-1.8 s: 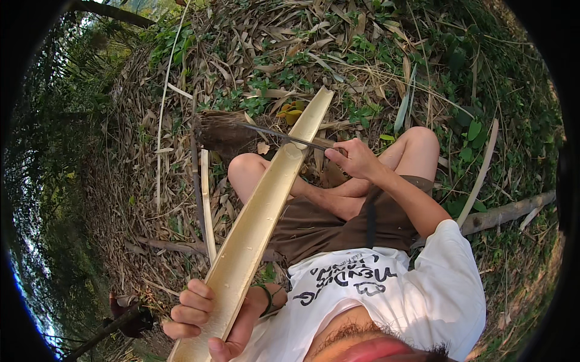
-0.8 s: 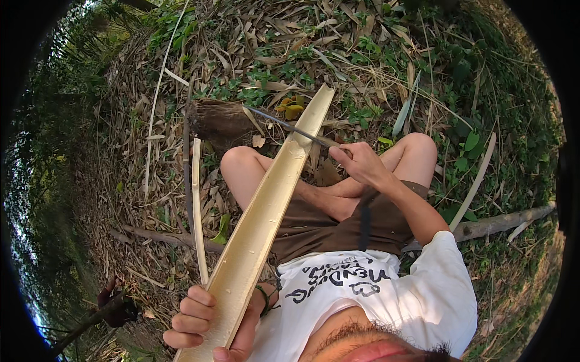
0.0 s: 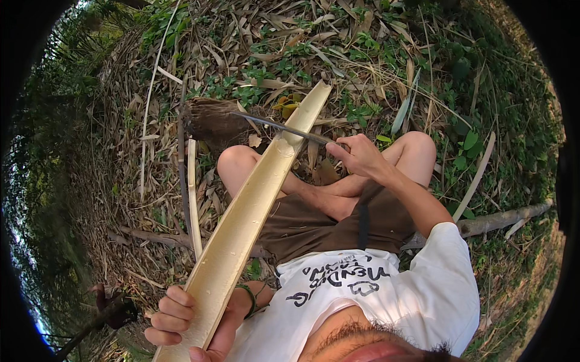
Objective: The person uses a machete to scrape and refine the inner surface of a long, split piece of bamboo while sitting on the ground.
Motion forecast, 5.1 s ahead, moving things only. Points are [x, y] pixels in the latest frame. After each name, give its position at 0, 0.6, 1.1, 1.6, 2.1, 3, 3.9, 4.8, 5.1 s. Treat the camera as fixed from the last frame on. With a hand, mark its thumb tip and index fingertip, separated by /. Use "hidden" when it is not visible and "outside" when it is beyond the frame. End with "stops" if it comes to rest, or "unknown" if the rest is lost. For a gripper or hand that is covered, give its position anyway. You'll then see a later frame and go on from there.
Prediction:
long split bamboo piece: [240, 224] [218, 236] [201, 249] [208, 216] [197, 188] [174, 188] [149, 199] [277, 269] [278, 246]
machete: [292, 130] [319, 99] [296, 123] [296, 110] [338, 92] [319, 95] [298, 85] [276, 198] [274, 197]
left hand: [190, 358]/[170, 338] [173, 334]/[161, 322] outside/[131, 347] [134, 337]/[131, 323] [109, 302]/[105, 290] [91, 282]/[99, 278] [69, 266]/[85, 270] outside outside
right hand: [331, 139]/[347, 152] [341, 113]/[357, 132] [327, 150]/[343, 167] [328, 124]/[345, 141] [351, 102]/[368, 124] [343, 104]/[363, 125] [320, 112]/[333, 136] [324, 212]/[339, 208] [323, 212]/[340, 208]

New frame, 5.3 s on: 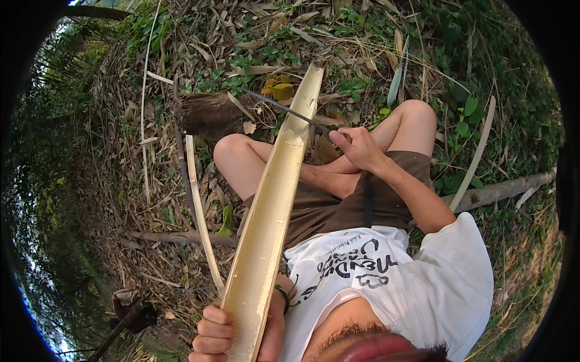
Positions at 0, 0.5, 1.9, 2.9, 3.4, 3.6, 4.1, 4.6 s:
long split bamboo piece: [269, 215] [253, 209] [204, 181] [270, 216] [275, 205] [269, 202] [268, 202] [265, 195]
machete: [297, 115] [299, 97] [314, 71] [270, 154] [282, 123] [277, 125] [281, 112] [271, 119]
left hand: outside/[224, 361] outside/[210, 352] [131, 319]/[128, 310] [257, 355]/[225, 351] [251, 361]/[234, 353] [252, 360]/[220, 350] [258, 359]/[223, 353] [253, 352]/[220, 353]
right hand: [326, 138]/[340, 148] [329, 119]/[343, 129] [326, 75]/[345, 92] [320, 162]/[343, 157] [327, 137]/[344, 144] [317, 140]/[335, 143] [322, 134]/[341, 141] [315, 120]/[336, 131]

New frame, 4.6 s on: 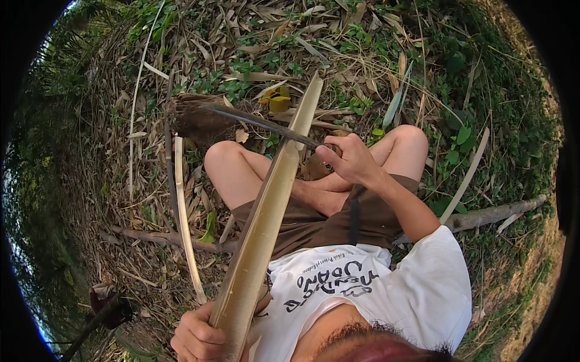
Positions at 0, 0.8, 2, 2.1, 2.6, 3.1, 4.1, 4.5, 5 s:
long split bamboo piece: [267, 213] [261, 207] [248, 227] [252, 222] [233, 233] [205, 267] [164, 255] [176, 226] [166, 221]
machete: [274, 128] [306, 82] [334, 81] [333, 81] [329, 82] [297, 101] [293, 127] [298, 137] [307, 135]
left hand: outside outside/[200, 361] outside/[189, 351] [215, 361]/[190, 347] [195, 358]/[178, 345] [177, 345]/[169, 333] [119, 302]/[130, 301] [104, 289]/[124, 291] [92, 333]/[97, 284]
right hand: [320, 136]/[336, 149] [329, 94]/[351, 112] [340, 96]/[353, 115] [345, 91]/[359, 114] [338, 94]/[350, 115] [324, 127]/[339, 150] [316, 167]/[327, 181] [314, 172]/[321, 187] [319, 171]/[324, 185]

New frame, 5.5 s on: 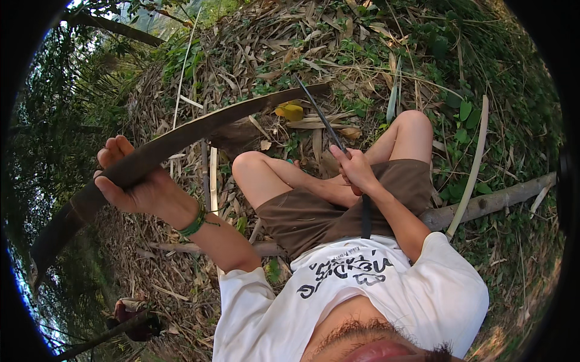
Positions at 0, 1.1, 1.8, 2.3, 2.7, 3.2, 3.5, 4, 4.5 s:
long split bamboo piece: [174, 142] [191, 145] [178, 170] [177, 161] [189, 177] [191, 176] stops
machete: [324, 119] [312, 129] [321, 124] [287, 118] [279, 113] [310, 118] [313, 121] [312, 123] [334, 126]
left hand: [96, 184]/[100, 163] [111, 183]/[113, 182] [38, 247]/[41, 236] [44, 217]/[46, 216] [63, 243]/[63, 243] [72, 237]/[74, 237] [72, 236]/[74, 236] [70, 227]/[72, 226] [69, 224]/[68, 221]
right hand: [333, 148]/[343, 164] [324, 157]/[335, 172] [331, 147]/[341, 166] [310, 135]/[322, 151] [304, 120]/[319, 142] [330, 127]/[343, 145] [336, 130]/[349, 153] [334, 138]/[346, 160] [342, 141]/[351, 162]

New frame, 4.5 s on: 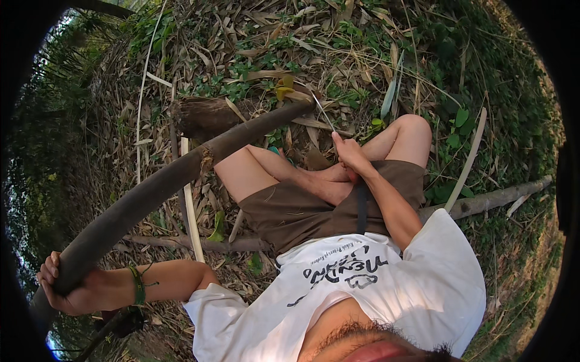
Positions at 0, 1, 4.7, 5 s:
long split bamboo piece: [165, 183] [161, 173] hidden [157, 122]
machete: [324, 115] [294, 121] [313, 117] [327, 114]
left hand: [46, 282]/[44, 278] [42, 271]/[42, 269] unknown
right hand: [333, 133]/[339, 155] [322, 141]/[327, 159] [329, 138]/[332, 158] [329, 135]/[331, 156]

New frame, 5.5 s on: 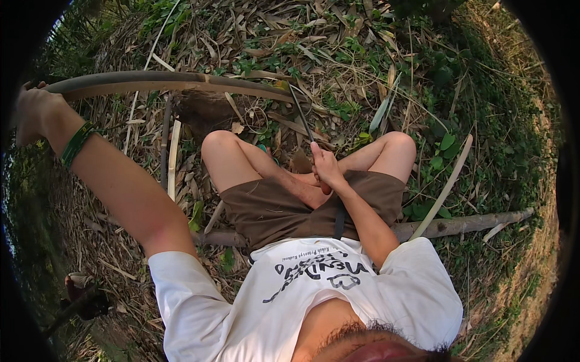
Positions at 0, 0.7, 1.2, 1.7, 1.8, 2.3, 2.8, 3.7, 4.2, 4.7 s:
long split bamboo piece: [163, 81] [160, 93] [169, 89] [170, 100] [171, 99] [152, 101] [141, 22] [241, 123] [176, 168] [152, 25]
machete: [304, 119] [318, 119] [329, 124] [317, 114] [333, 119] [317, 109] [334, 78] [285, 79] [279, 77] outside
right hand: [318, 143]/[318, 162] [325, 138]/[326, 160] [328, 141]/[327, 161] [330, 134]/[330, 158] [335, 134]/[334, 158] [326, 134]/[328, 155] [340, 127]/[339, 146] [306, 108]/[314, 120] [295, 106]/[300, 130] [260, 63]/[282, 57]

